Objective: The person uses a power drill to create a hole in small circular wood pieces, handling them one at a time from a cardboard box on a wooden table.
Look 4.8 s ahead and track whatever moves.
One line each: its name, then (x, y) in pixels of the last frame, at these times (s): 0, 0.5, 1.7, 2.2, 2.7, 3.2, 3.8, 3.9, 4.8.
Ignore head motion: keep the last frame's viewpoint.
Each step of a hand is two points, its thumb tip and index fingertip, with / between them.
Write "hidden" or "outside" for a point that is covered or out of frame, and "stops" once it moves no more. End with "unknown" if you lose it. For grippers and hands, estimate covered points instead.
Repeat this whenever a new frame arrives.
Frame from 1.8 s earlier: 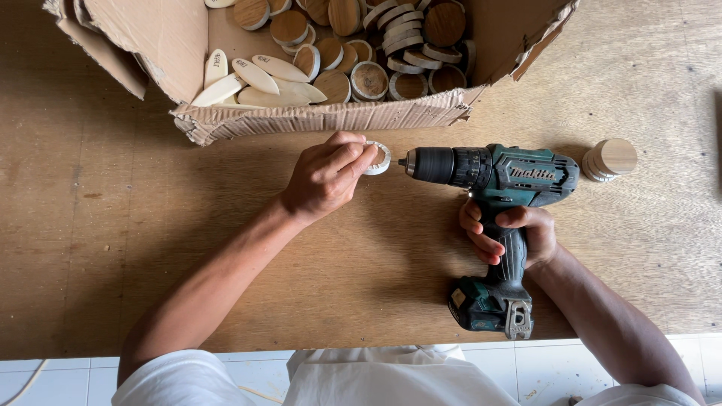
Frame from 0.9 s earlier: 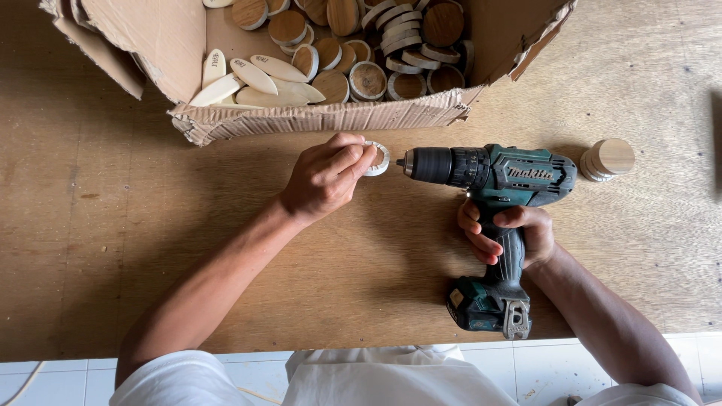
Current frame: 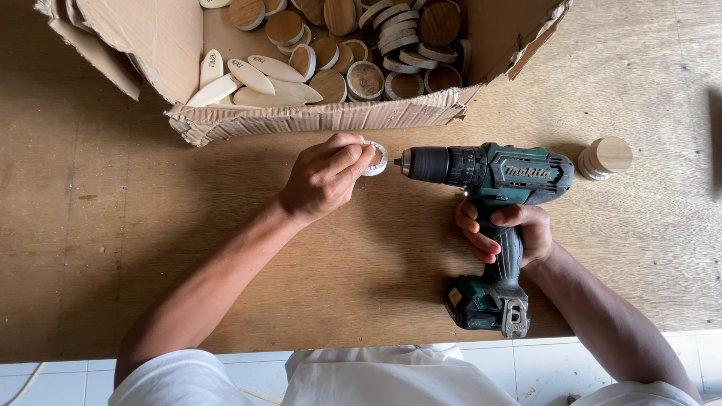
left hand: (364, 154)/(376, 151) (364, 154)/(376, 150) (365, 156)/(377, 152) (365, 155)/(377, 154) (366, 152)/(378, 150) (374, 164)/(379, 158) (378, 156)/(382, 160) stops

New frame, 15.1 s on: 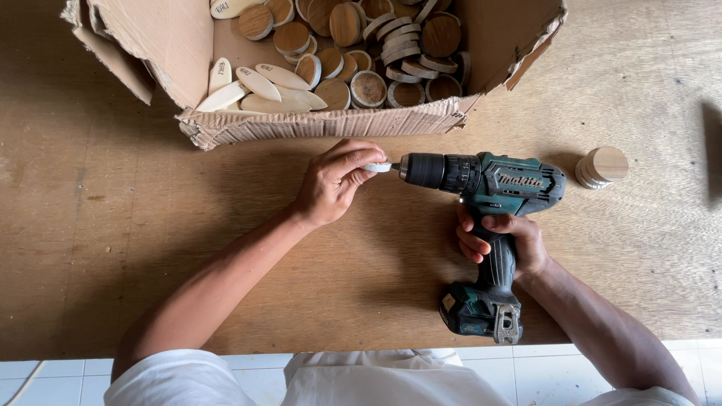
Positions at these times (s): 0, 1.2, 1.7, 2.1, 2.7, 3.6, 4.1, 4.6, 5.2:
left hand: (377, 168)/(388, 159) (374, 161)/(382, 155) (366, 155)/(376, 155) (367, 153)/(379, 157) (370, 159)/(379, 154) stops

